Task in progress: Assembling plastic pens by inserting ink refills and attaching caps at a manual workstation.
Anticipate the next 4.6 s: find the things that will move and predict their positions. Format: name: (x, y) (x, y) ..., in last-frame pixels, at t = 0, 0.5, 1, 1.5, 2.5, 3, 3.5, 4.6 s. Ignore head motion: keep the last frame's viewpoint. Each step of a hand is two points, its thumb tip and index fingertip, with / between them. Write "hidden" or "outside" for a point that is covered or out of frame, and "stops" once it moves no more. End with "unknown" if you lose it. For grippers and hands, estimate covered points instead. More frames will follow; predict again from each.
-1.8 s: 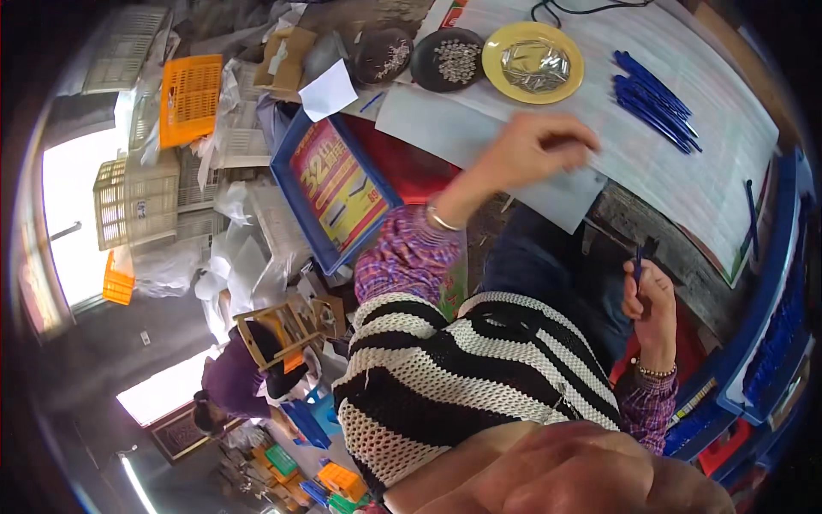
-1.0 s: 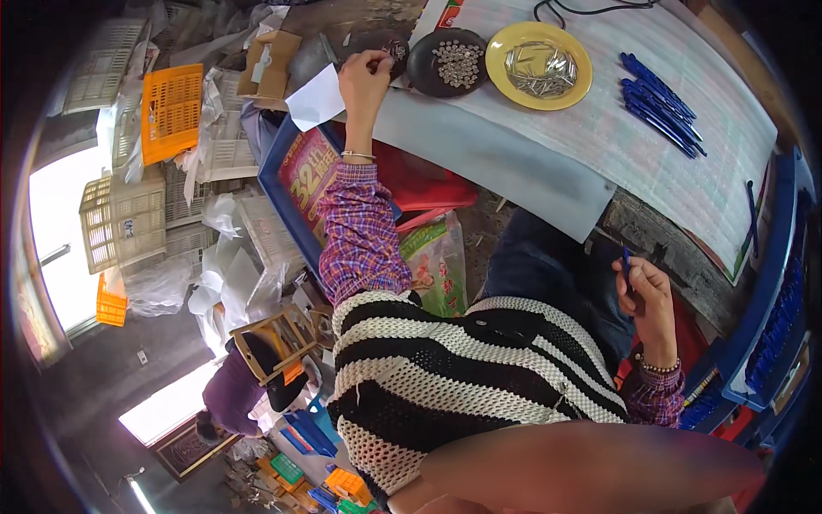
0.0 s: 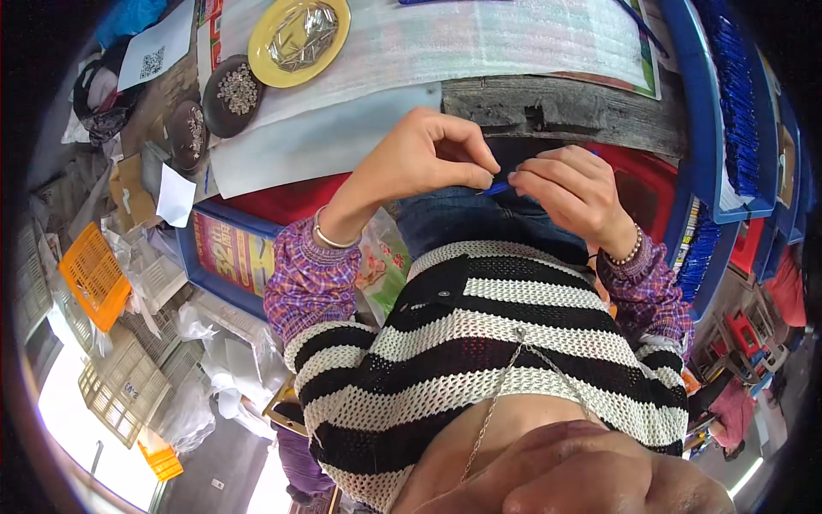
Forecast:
blue plastic pen barrel: (506, 186) (509, 184) (509, 181) (518, 162) (522, 150) (527, 162) (373, 151) (324, 136)
left hand: (482, 181)/(487, 174) (488, 181)/(494, 177) (490, 178)/(496, 171) (498, 163)/(504, 153) (496, 153)/(510, 139) (500, 175)/(518, 161) (367, 155)/(376, 146) (319, 137)/(319, 120)
right hand: (528, 190)/(525, 175) (534, 187)/(529, 171) (533, 187)/(526, 169) (549, 170)/(540, 152) (554, 157)/(549, 142) (543, 163)/(545, 147) (457, 173)/(439, 143) (339, 102)/(331, 92)

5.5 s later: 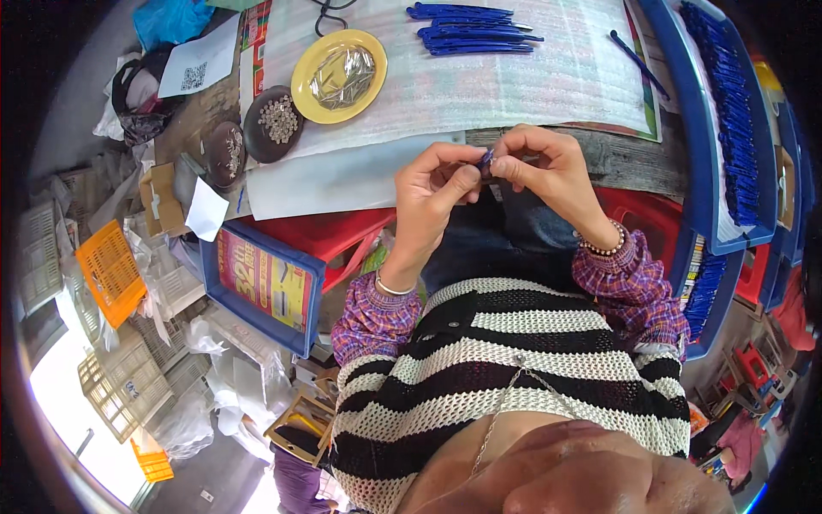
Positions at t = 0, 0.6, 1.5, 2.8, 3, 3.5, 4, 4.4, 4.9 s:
blue plastic pen barrel: (487, 162) (500, 155) (503, 157) (379, 169) (396, 161) (502, 168) (524, 174) (704, 308) hidden
left hand: (478, 170)/(476, 156) (489, 164)/(490, 150) (489, 166)/(493, 152) (415, 155)/(421, 151) (438, 149)/(442, 143) (491, 172)/(496, 164) (511, 182)/(516, 156) (545, 199)/(557, 182) (561, 216)/(577, 206)
right hand: (494, 165)/(496, 162) (508, 160)/(506, 154) (511, 157)/(508, 148) (508, 175)/(502, 178) (512, 179)/(497, 173) (517, 176)/(508, 165) (536, 191)/(530, 179) (722, 299)/(715, 288) (710, 281)/(712, 280)

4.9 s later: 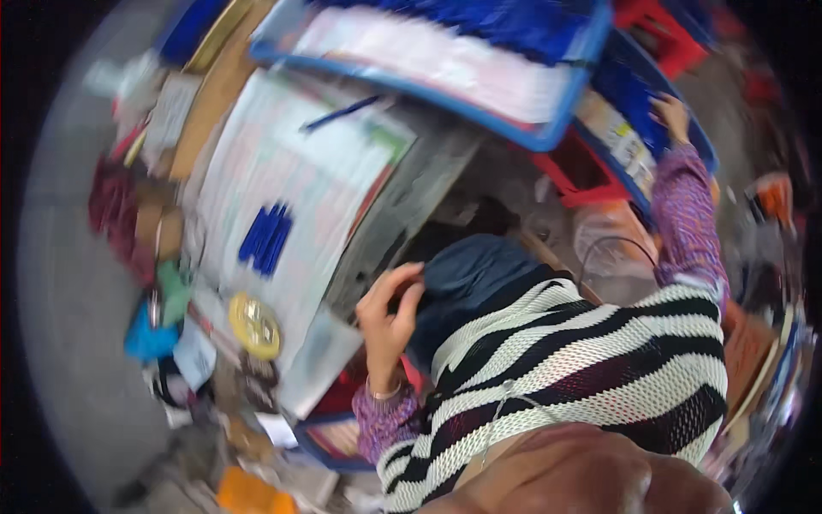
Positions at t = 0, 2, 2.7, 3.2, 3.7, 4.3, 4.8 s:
left hand: (416, 285)/(416, 269) (268, 322)/(259, 317) (256, 327)/(253, 324) (346, 297)/(341, 290) (356, 298)/(350, 292) (346, 296)/(345, 283) (362, 288)/(363, 278)
right hand: (651, 97)/(653, 92) (400, 288)/(394, 283) (411, 290)/(398, 286) (404, 287)/(392, 282) (407, 281)/(398, 277) (407, 284)/(402, 283) (410, 277)/(403, 277)

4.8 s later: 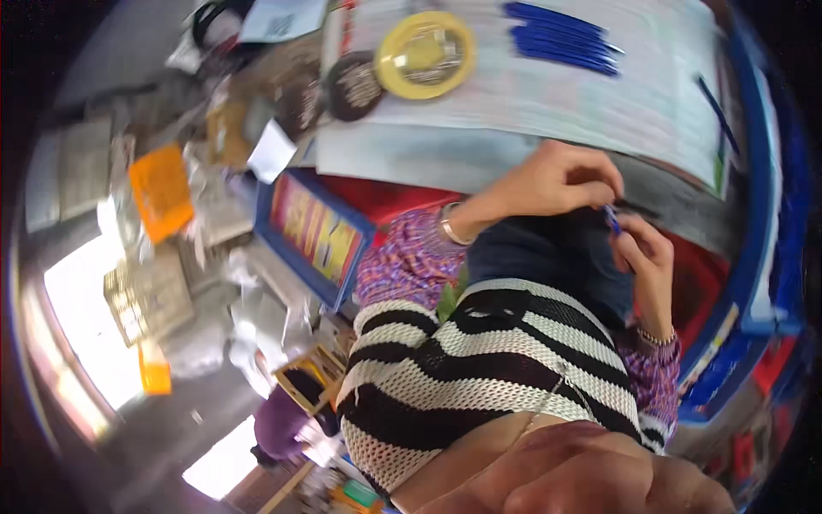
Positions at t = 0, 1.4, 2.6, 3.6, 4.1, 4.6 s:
blue plastic pen barrel: (614, 224) (588, 222) (595, 224) (584, 243) stops
left hand: (607, 196)/(615, 192) (313, 105)/(307, 100) (344, 97)/(349, 91) (568, 235)/(573, 234) stops
right hand: (620, 236)/(611, 225) (596, 232)/(588, 221) (602, 235)/(604, 217) (602, 252)/(604, 239) stops

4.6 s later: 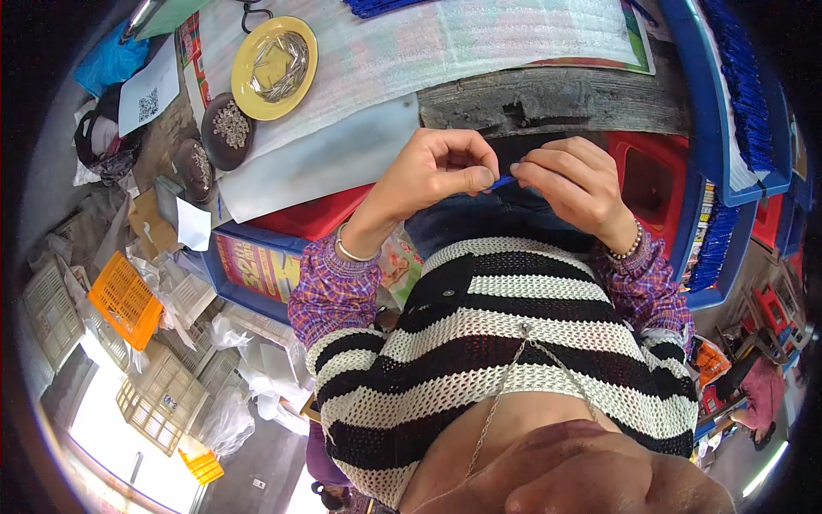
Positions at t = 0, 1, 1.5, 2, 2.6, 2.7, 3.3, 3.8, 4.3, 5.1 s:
blue plastic pen barrel: (505, 180) (505, 181) (520, 157) (524, 174) (477, 161) (476, 166) (502, 178) (502, 183) hidden hidden
left hand: (491, 179)/(492, 176) (487, 177)/(489, 173) (493, 170)/(501, 158) (501, 189)/(511, 170) (470, 172)/(470, 162) (468, 172)/(471, 162) (494, 180)/(496, 172) (498, 184)/(499, 172) (510, 180)/(512, 171) (513, 181)/(515, 172)
right hand: (531, 182)/(526, 167) (534, 181)/(529, 166) (548, 160)/(543, 145) (543, 177)/(541, 157) (567, 230)/(521, 192) (565, 338)/(449, 285) (495, 483)/(329, 383) (536, 480)/(356, 405) (524, 464)/(455, 382) (577, 472)/(585, 394)

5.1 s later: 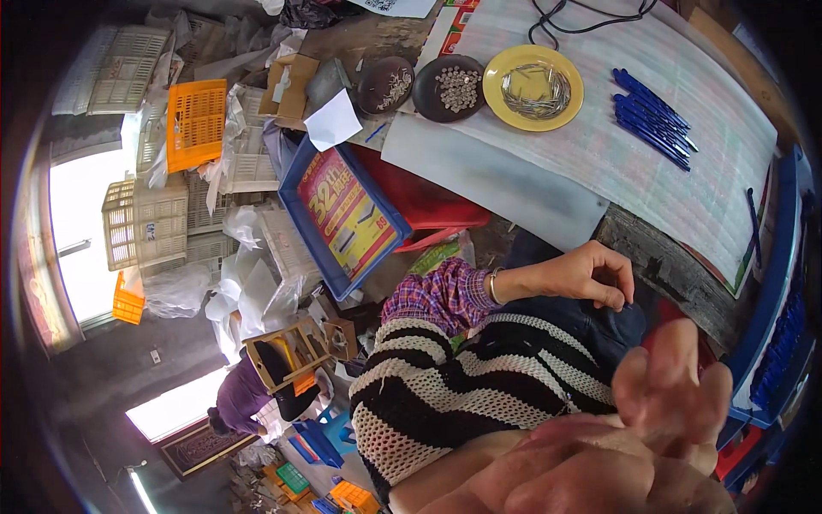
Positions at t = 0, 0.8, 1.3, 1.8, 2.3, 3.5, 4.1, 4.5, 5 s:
left hand: (623, 307)/(625, 302) (617, 303)/(623, 296) (588, 187)/(598, 178) (615, 188)/(623, 184) (447, 127)/(450, 116) (619, 303)/(626, 295) stops
right hand: (676, 465)/(699, 415) (717, 354)/(706, 331) (709, 227)/(700, 225) (704, 226)/(695, 224) (702, 237)/(693, 241) (618, 357)/(619, 345) (615, 359)/(616, 346) (613, 356)/(615, 344) (608, 355)/(610, 345)

